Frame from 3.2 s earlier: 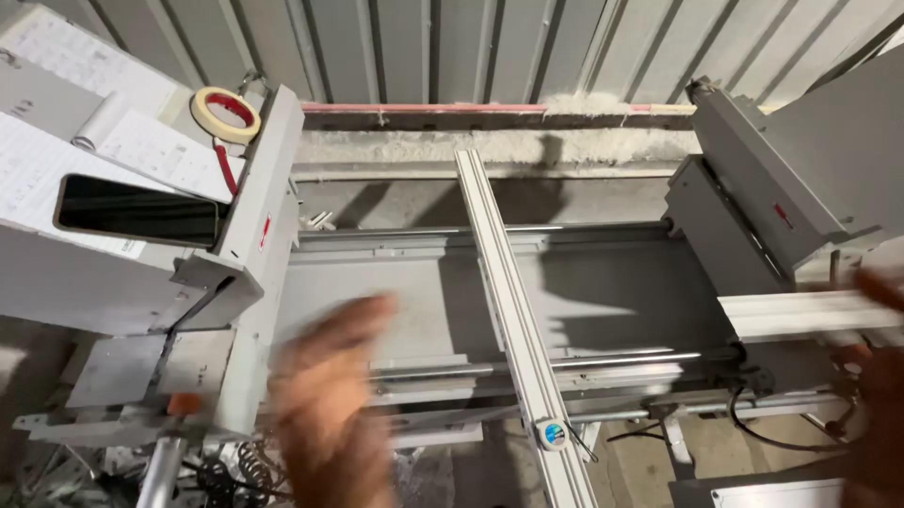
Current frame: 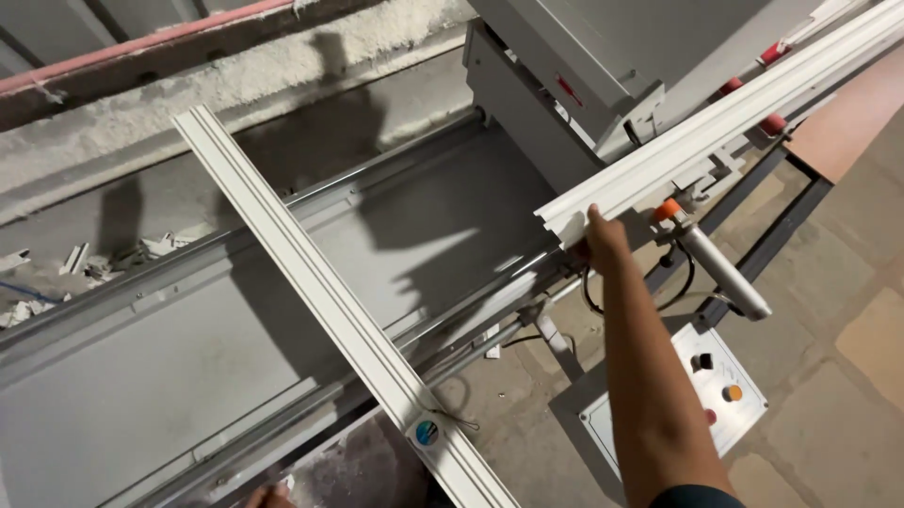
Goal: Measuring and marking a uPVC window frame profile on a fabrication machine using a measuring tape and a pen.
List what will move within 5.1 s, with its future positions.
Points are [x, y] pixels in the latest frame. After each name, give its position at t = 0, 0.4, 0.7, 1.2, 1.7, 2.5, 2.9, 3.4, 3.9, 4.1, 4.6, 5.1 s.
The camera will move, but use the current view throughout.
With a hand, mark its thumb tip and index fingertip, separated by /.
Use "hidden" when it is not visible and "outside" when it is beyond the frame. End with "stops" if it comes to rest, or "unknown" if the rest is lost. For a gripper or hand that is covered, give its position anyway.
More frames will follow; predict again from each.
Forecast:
long white uPVC profile: [734, 120] [688, 140] [618, 194] [508, 318] [311, 481] outside outside outside [430, 386] [477, 350] [481, 357] [411, 430]
short white uPVC profile: [336, 308] [336, 308] [336, 308] [336, 308] [336, 308] [336, 308] [336, 308] [336, 308] [336, 308] [336, 308] [421, 371] [330, 433]
right hand: [597, 202]/[585, 222] [572, 216]/[561, 234] [492, 268]/[483, 294] [535, 308]/[532, 241] [453, 361]/[418, 301] [309, 486]/[264, 421] [314, 479]/[262, 420] [307, 489]/[271, 418] [573, 386]/[601, 359] outside/[594, 502] outside/[549, 480] outside

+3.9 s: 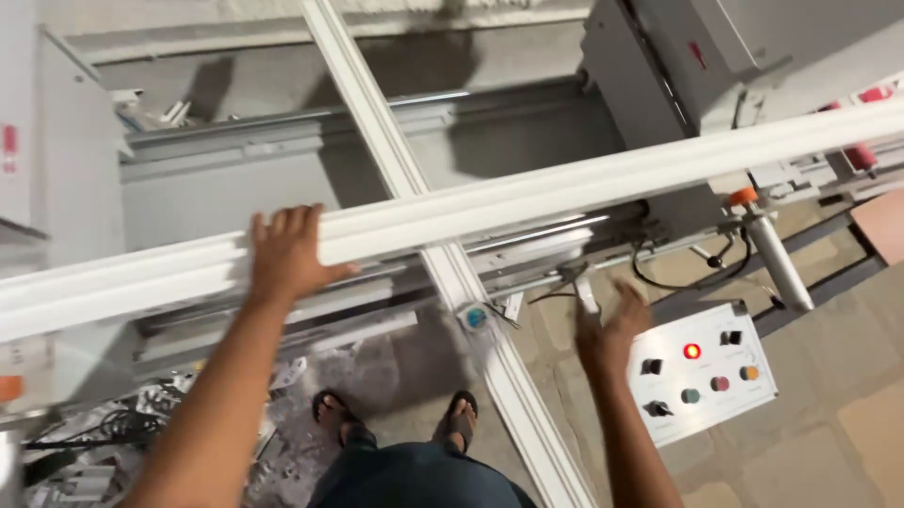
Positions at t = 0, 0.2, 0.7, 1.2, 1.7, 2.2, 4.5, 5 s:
long white uPVC profile: [452, 214] [477, 209] [467, 212] [415, 227] [503, 197] [581, 187] [368, 234] [388, 232]
short white uPVC profile: [445, 261] [445, 261] [439, 268] [344, 282] [270, 299] stops
left hand: [355, 273]/[315, 203] [345, 273]/[309, 205] [355, 276]/[317, 208] [376, 279]/[336, 209] [352, 271]/[316, 197] [439, 250]/[397, 185] [431, 259]/[397, 189] [431, 269]/[401, 201]
right hand: [580, 301]/[615, 281] [558, 449]/[565, 422] [492, 445]/[528, 400] [373, 452]/[414, 404] [426, 466]/[430, 454] [708, 405]/[681, 389] unknown

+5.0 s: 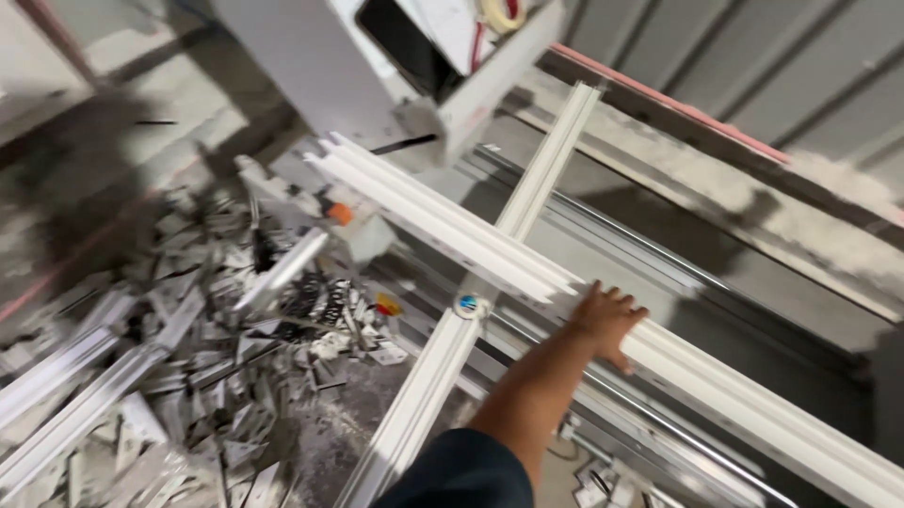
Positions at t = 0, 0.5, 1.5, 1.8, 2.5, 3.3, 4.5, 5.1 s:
long white uPVC profile: [614, 322] [706, 372] [754, 396] [744, 391] [735, 385] [725, 377] [663, 340] [660, 340]
left hand: [622, 376]/[645, 310] [643, 379]/[666, 318] [650, 377]/[664, 316] [661, 380]/[667, 313] [661, 375]/[665, 309] [659, 362]/[671, 308] [645, 360]/[662, 310] [647, 361]/[665, 310]

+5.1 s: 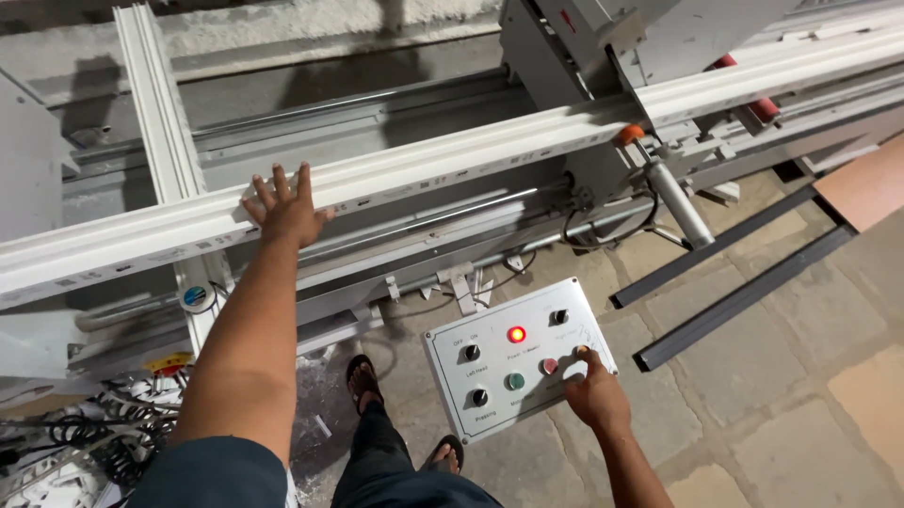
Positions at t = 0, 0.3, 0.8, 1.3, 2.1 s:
right hand: [579, 380]/[583, 351] [566, 385]/[582, 349] [486, 389]/[502, 378] [477, 396]/[494, 394] [479, 402]/[473, 385]

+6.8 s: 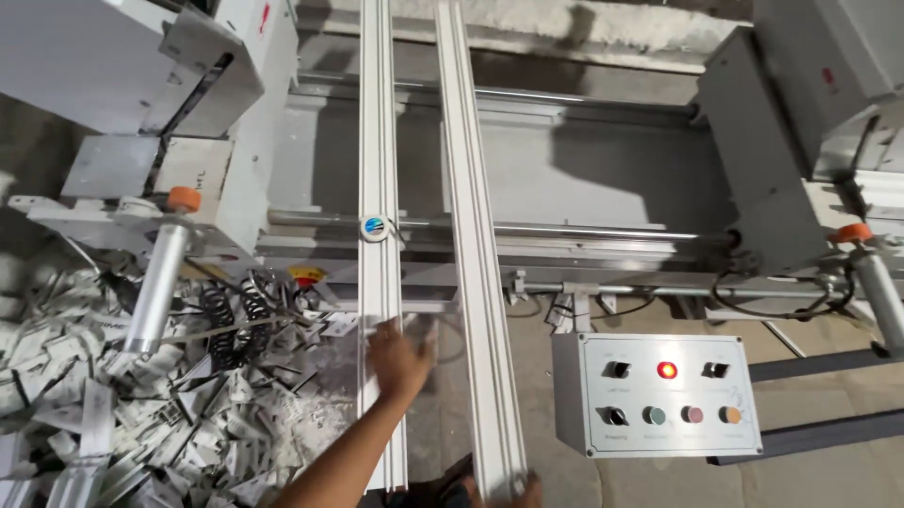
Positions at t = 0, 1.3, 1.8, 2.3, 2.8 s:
long white uPVC profile: [477, 254] [460, 191] stops
short white uPVC profile: [379, 233] [340, 201] [347, 192] stops
round tape measure with blue label: [373, 227] [312, 196] [352, 322] [422, 379] outside
left hand: [431, 336]/[394, 320] [338, 376]/[277, 371] [321, 307]/[335, 316] [418, 376]/[411, 382] [434, 199]/[430, 206]
right hand: [481, 503]/[525, 480] [302, 222]/[302, 181] [351, 313]/[349, 301] [420, 369]/[417, 375] outside

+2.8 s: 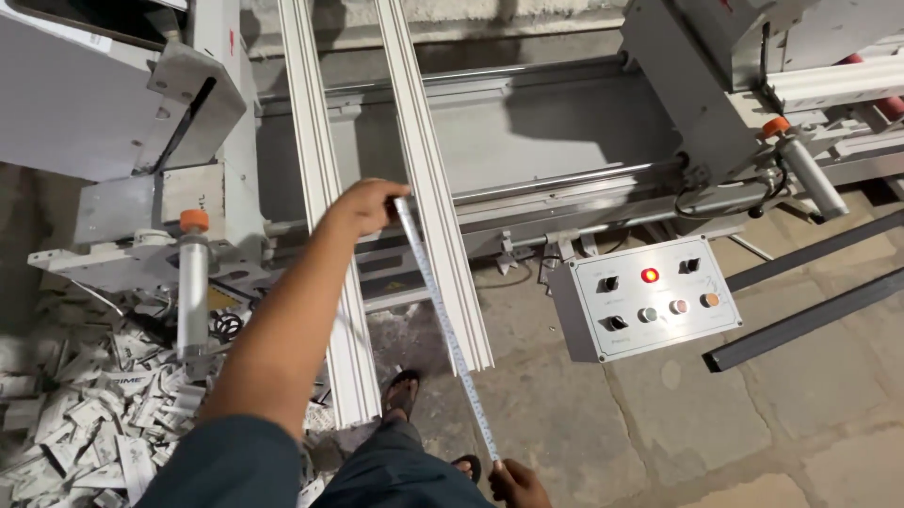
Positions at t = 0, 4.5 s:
right hand: [495, 454]/[491, 474] [479, 355]/[480, 354]

